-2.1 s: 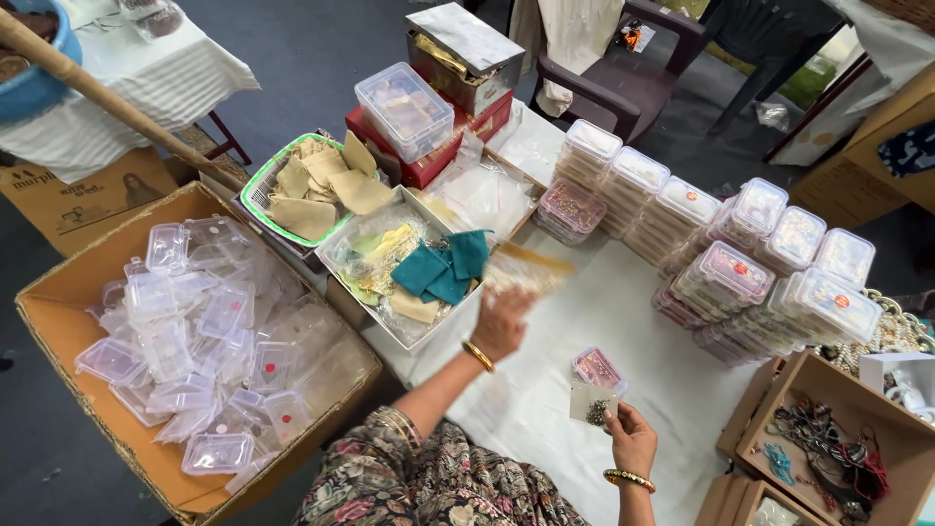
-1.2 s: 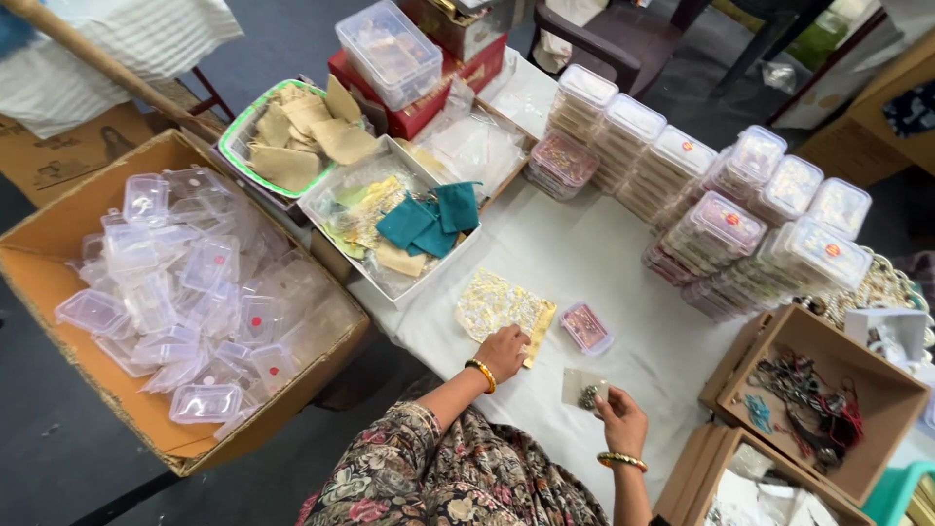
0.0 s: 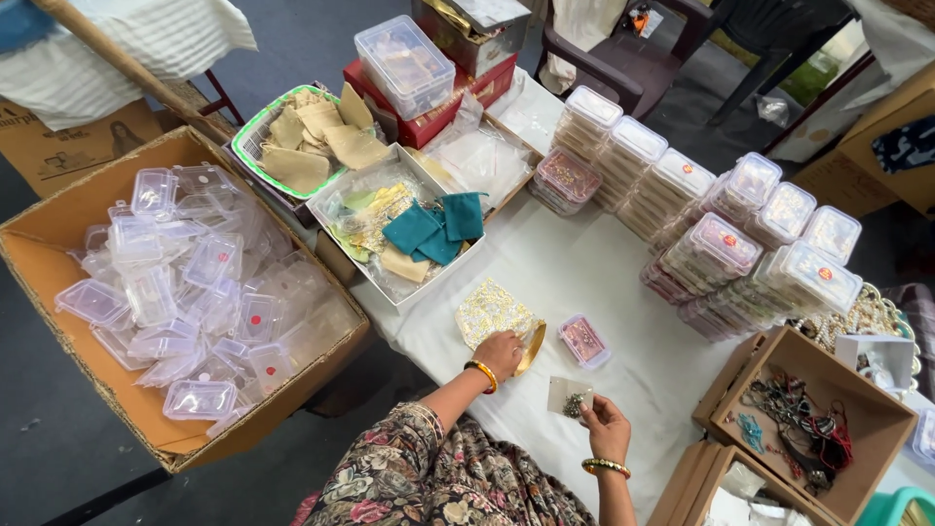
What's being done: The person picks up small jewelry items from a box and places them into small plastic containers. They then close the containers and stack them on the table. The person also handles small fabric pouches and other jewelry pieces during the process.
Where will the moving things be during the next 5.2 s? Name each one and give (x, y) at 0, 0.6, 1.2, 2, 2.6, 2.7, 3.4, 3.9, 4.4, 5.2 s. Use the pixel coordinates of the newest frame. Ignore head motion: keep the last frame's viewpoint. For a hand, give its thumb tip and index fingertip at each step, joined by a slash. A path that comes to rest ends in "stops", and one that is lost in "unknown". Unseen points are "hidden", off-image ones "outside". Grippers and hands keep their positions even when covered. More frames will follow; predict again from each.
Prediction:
clear packet of dark earrings: (570, 397) (563, 372) (565, 367) (575, 372) (580, 395) (586, 403) (590, 412) (583, 401) (584, 379) (544, 373)
teal fabric pouch: (463, 216) (463, 216) (463, 216) (471, 210) (481, 217) (513, 234) (548, 369) (555, 376) (582, 413) (582, 413)
left hand: (515, 351)/(522, 346) (509, 360)/(525, 344) (506, 287)/(508, 279) (464, 217)/(466, 199) (470, 205)/(470, 199) (499, 219)/(507, 221) (567, 393)/(554, 374) (558, 385)/(549, 384) (540, 369)/(537, 359) (522, 347)/(517, 350)
right hand: (582, 404)/(586, 395) (576, 383)/(579, 377) (578, 378)/(581, 371) (587, 384)/(589, 377) (591, 406)/(594, 399) (598, 414)/(600, 407) (598, 426)/(603, 425) (588, 413)/(594, 409) (593, 394)/(602, 393) (552, 380)/(557, 379)

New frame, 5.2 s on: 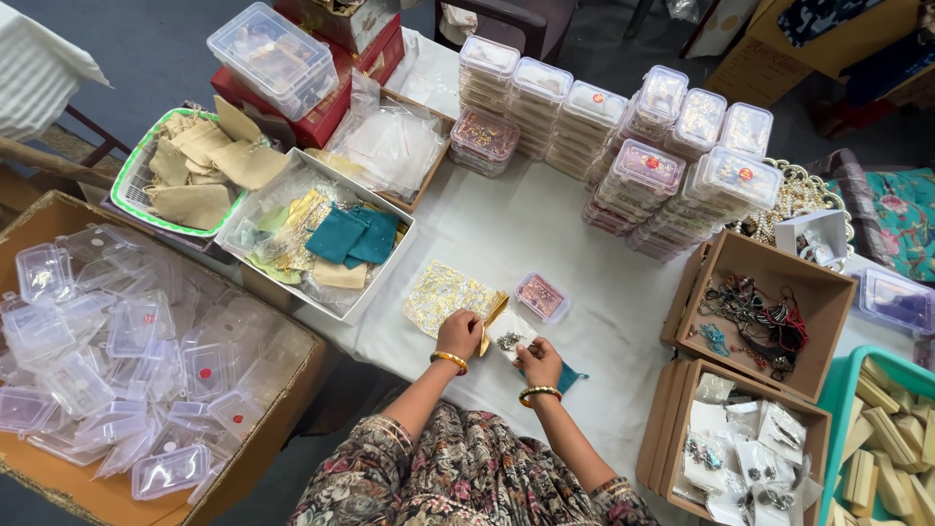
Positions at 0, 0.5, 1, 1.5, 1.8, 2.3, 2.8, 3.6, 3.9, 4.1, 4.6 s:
gold patterned pouch: (451, 300) (470, 299) (478, 317) (478, 305) (482, 281) (486, 288) (500, 297) (491, 339) (491, 346) (498, 344) (494, 322)
left hand: (482, 321)/(478, 325) (499, 327)/(494, 328) (452, 297)/(450, 284) (461, 298)/(453, 298) (467, 290)/(467, 268) (486, 300)/(493, 274) (477, 302)/(475, 294) (468, 328)/(465, 315) (467, 340)/(486, 319) (478, 344)/(500, 323) (493, 321)/(496, 311)
right hand: (520, 344)/(525, 341) (505, 332)/(508, 324) (514, 316)/(532, 309) (514, 307)/(521, 300) (519, 287)/(519, 278) (527, 283)/(526, 274) (540, 307)/(546, 297) (517, 336)/(529, 324) (519, 332)/(530, 328) (521, 319)/(530, 312) (485, 351)/(495, 331)

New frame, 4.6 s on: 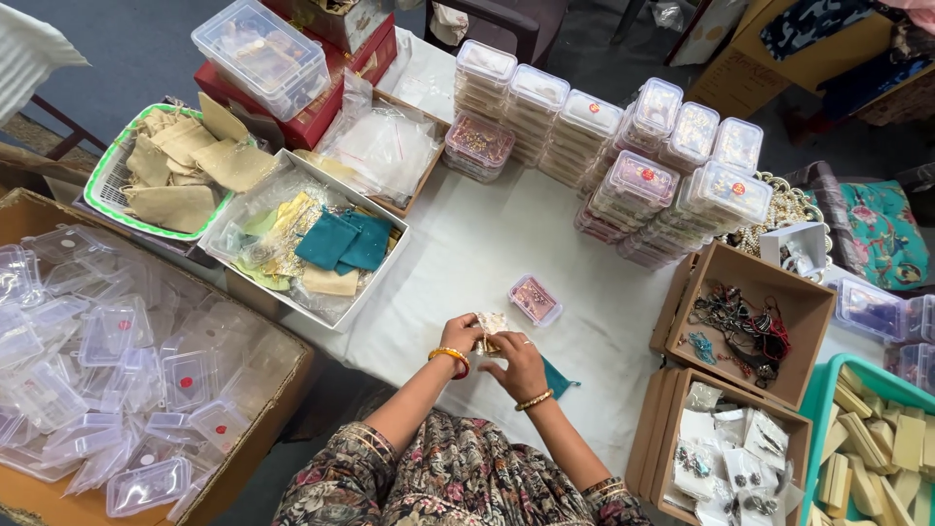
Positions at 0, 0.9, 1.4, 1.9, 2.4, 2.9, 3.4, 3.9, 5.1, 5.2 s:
gold patterned pouch: (491, 332) (450, 342) (447, 348) (448, 346) (484, 327) (512, 313) (506, 308) (522, 318) (525, 320) (527, 313)
small plastic container with pink contents: (535, 301) (533, 295) (632, 179) (652, 168) (654, 161) stops
clear plastic container with red sticker: (219, 425) (219, 425) (219, 425) (219, 425) (219, 425) (219, 425) (210, 401) (240, 307) (517, 300) (516, 294)
left hand: (487, 328)/(490, 318) (449, 340)/(445, 334) (445, 344)/(442, 337) (447, 345)/(443, 338) (482, 327)/(476, 315) (289, 300)/(290, 295) (252, 384)/(233, 367) (238, 318)/(216, 316) (485, 309)/(507, 282) (491, 310)/(507, 277)
right hand: (481, 361)/(492, 341) (523, 320)/(548, 280) (634, 196)/(643, 168) (638, 194)/(659, 158) (483, 335)/(485, 318) (509, 320)/(516, 316) (503, 315)/(512, 309) (519, 324)/(526, 316) (523, 323)/(526, 319) (525, 314)/(530, 310)

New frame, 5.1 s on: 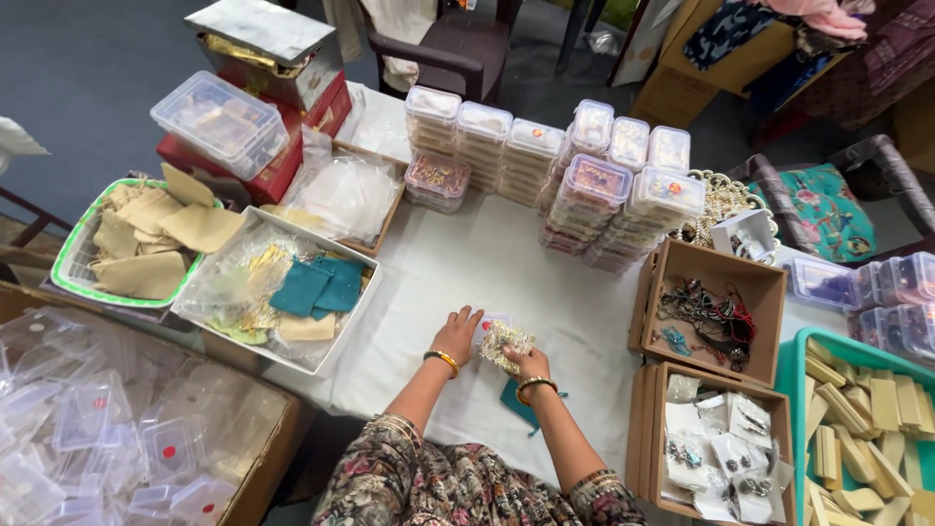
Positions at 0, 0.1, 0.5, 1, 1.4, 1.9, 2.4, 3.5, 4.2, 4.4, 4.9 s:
left hand: (464, 340)/(482, 311) (470, 341)/(481, 307) (478, 330)/(461, 311) (484, 326)/(469, 314) (486, 336)/(471, 307) (481, 345)/(472, 315) (469, 318)/(461, 316) (490, 330)/(497, 331) (485, 335)/(487, 335) (488, 338)/(487, 337) (481, 342)/(480, 342)
right hand: (503, 349)/(506, 345) (504, 340)/(509, 336) (507, 338)/(513, 336) (506, 344)/(511, 343) (504, 349)/(507, 342) (514, 341)/(514, 334) (522, 336)/(524, 332) (509, 353)/(515, 340) (511, 346)/(513, 346) (511, 347)/(514, 350) (506, 352)/(506, 356)

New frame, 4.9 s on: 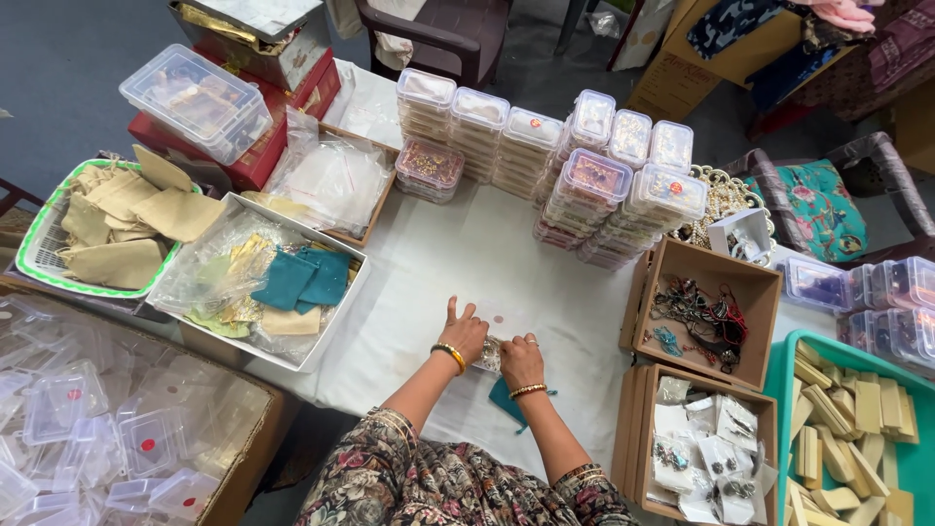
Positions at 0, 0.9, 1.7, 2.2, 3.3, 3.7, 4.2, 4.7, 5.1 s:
clear plastic container with red sticker: (494, 340) (489, 343) (510, 296) (624, 121) (651, 99) (653, 112) stops
left hand: (478, 336)/(477, 335) (447, 330)/(455, 315) (489, 318)/(492, 281) (592, 146)/(603, 93) (646, 119)/(621, 106) (571, 249)/(569, 241) (448, 426)/(453, 366) (444, 433)/(460, 370) (456, 432)/(462, 373)
right hand: (503, 347)/(503, 350) (503, 359)/(507, 348) (523, 352)/(549, 318) (538, 384)/(561, 332) (537, 376)/(559, 323) (533, 381)/(555, 327) (528, 384)/(544, 341) (532, 396)/(546, 341) (530, 388)/(542, 343)

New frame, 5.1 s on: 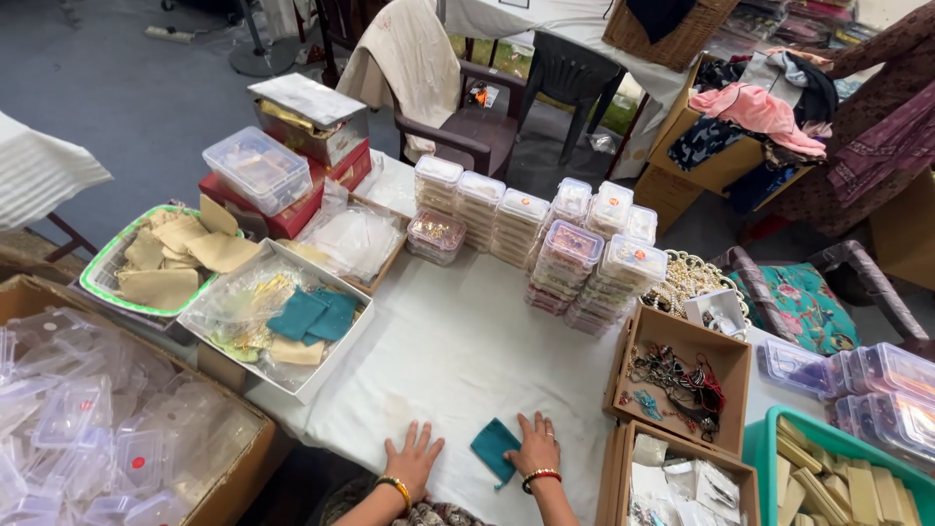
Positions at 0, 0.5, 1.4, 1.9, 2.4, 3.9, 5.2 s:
teal fabric pouch: (495, 447) (494, 451) (497, 448) (510, 417) (321, 325) (282, 333) (282, 333)
white earring card packet: hidden hidden hidden hidden hidden (716, 493) (511, 420)
left hand: (429, 500)/(441, 438) (439, 501)/(441, 465) (471, 439)/(468, 428) (449, 450)/(443, 439) (315, 335)/(270, 330) (452, 398)/(450, 365) (498, 429)/(500, 424)
right hand: (507, 459)/(521, 414) (503, 449)/(512, 418) (504, 445)/(502, 442) (511, 431)/(525, 414) (501, 429)/(503, 407) (709, 506)/(735, 478) (518, 430)/(527, 406)

